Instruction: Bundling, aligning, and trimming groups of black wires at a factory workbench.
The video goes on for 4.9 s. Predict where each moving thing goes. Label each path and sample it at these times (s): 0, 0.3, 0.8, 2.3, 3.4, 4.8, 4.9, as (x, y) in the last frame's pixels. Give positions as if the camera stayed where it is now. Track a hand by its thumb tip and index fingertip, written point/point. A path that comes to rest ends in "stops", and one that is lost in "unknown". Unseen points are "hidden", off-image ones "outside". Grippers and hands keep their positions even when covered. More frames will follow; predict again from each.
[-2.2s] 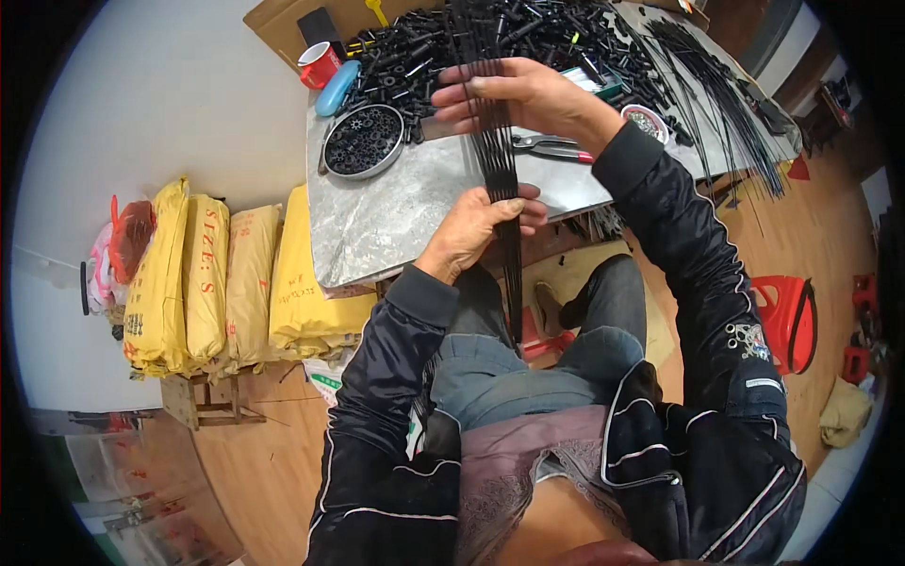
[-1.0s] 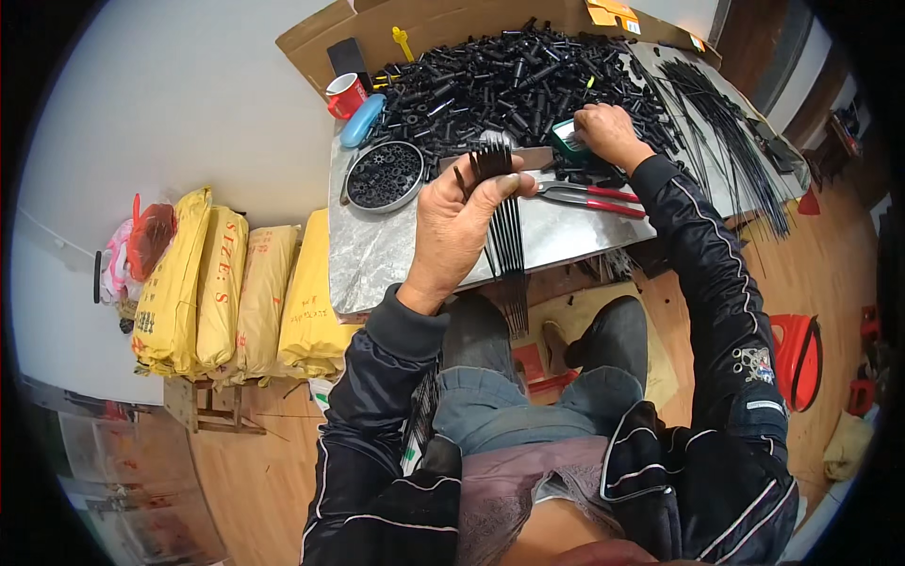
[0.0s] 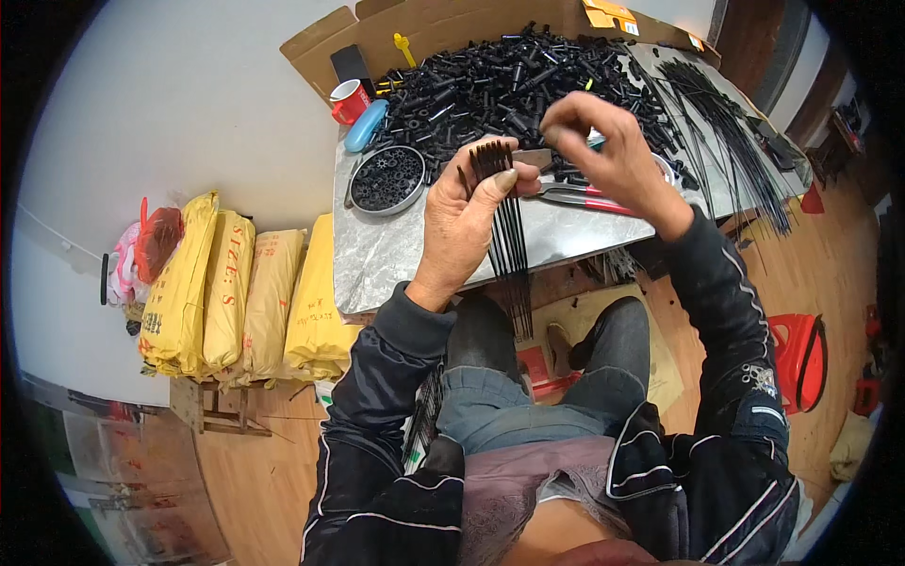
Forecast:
bundle of black wire ribs: (505, 233) (505, 233) (508, 236) (521, 236) (522, 239) (521, 221) (526, 219)
thin silver wire: hidden (533, 152) (523, 150) (511, 163) (504, 161) (519, 119) (537, 113)
left hand: (511, 173)/(512, 147) (508, 171)/(512, 148) (517, 176)/(520, 150) (525, 207)/(535, 185) (545, 215)/(548, 201) (537, 275)/(523, 211) (539, 273)/(518, 200)
right hand: (560, 136)/(560, 130) (548, 161)/(547, 150) (557, 153)/(545, 140) (535, 168)/(541, 155) (505, 173)/(500, 147) (549, 84)/(544, 83) (529, 121)/(530, 126)

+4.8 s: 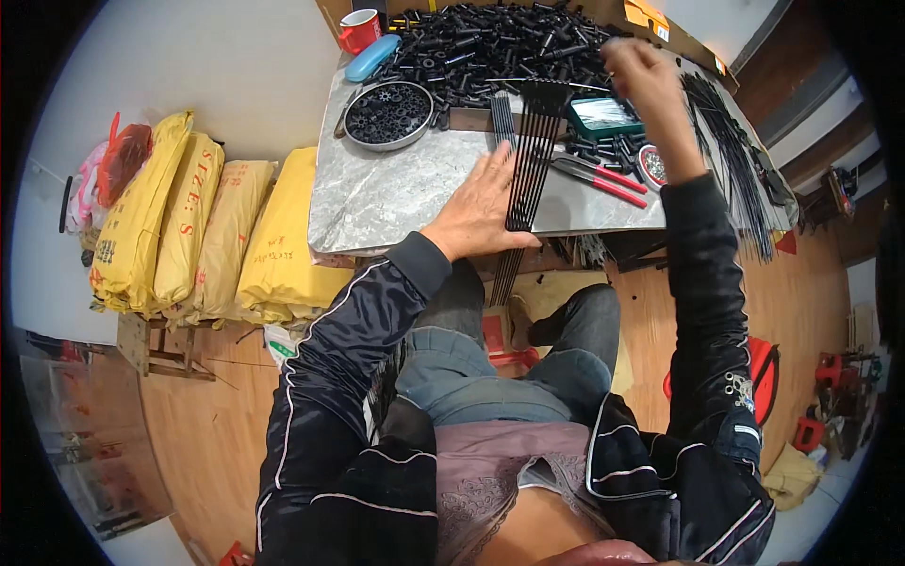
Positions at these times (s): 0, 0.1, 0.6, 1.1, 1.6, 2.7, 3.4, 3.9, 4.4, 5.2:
bundle of black wire ribs: (526, 184) (531, 183) (528, 205) (529, 217) (524, 220) hidden (526, 222) stops
thin silver wire: (549, 82) (568, 81) (570, 142) (606, 188) (597, 206) hidden (620, 193) (621, 179) (616, 179) (609, 178)
left hand: (531, 242)/(530, 174) (533, 241)/(528, 162) (535, 260)/(525, 179) stops
right hand: (597, 56)/(589, 54) (558, 87)/(555, 92) (581, 102)/(583, 98) (615, 96)/(614, 94) (551, 116)/(545, 111) (545, 111)/(540, 108) (548, 114)/(542, 109) (545, 110)/(538, 109) (538, 109)/(532, 107) (534, 107)/(533, 104)

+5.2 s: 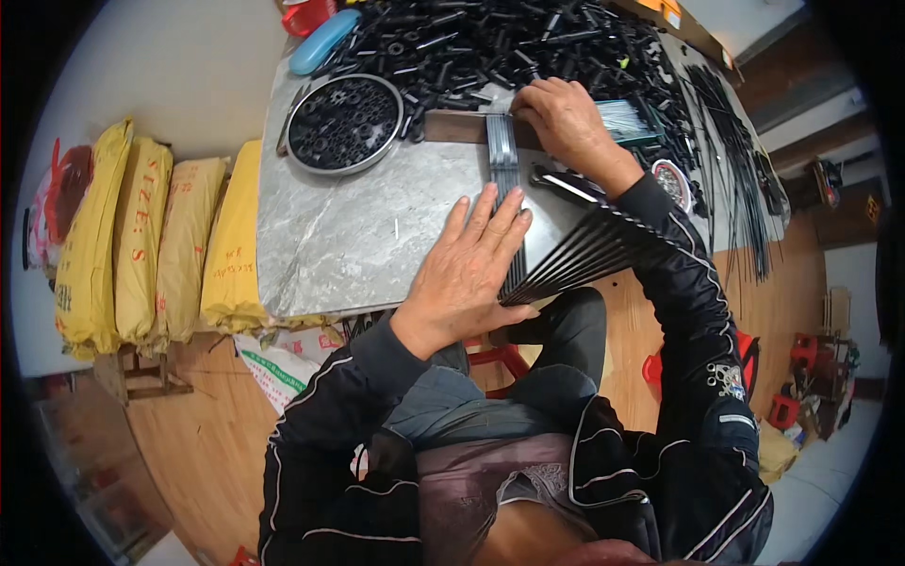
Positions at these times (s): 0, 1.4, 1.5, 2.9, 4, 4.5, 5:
bundle of black wire ribs: (526, 269) (523, 275) (524, 275) hidden (405, 219) (491, 332) (465, 429)
thin silver wire: (626, 216) (623, 250) (625, 251) hidden hidden hidden hidden
right hand: (533, 108)/(531, 103) (567, 120)/(555, 114) (566, 120)/(554, 114) (542, 109)/(535, 105) (506, 185)/(489, 162) (535, 361)/(534, 361) (524, 411)/(508, 389)

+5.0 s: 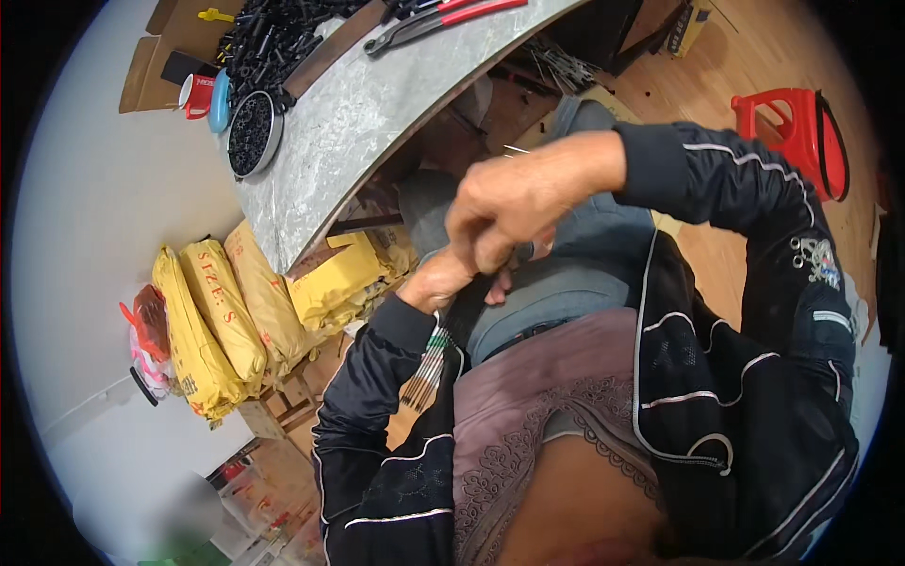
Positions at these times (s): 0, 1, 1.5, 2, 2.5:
bundle of black wire ribs: (460, 304) (468, 165) (501, 179) (526, 241) (528, 230)
thin silver wire: hidden (451, 133) (496, 136) (485, 146) (483, 149)
thin silver wire: hidden (441, 135) (484, 132) (465, 144) (483, 132)
left hand: (508, 247)/(515, 258) (472, 180)/(487, 172) (465, 151)/(533, 156) (498, 159)/(500, 135) (502, 162)/(494, 126)
right hand: (504, 260)/(482, 245) (537, 285)/(541, 270) (462, 18)/(392, 44) (515, 95)/(508, 89) (542, 111)/(540, 113)

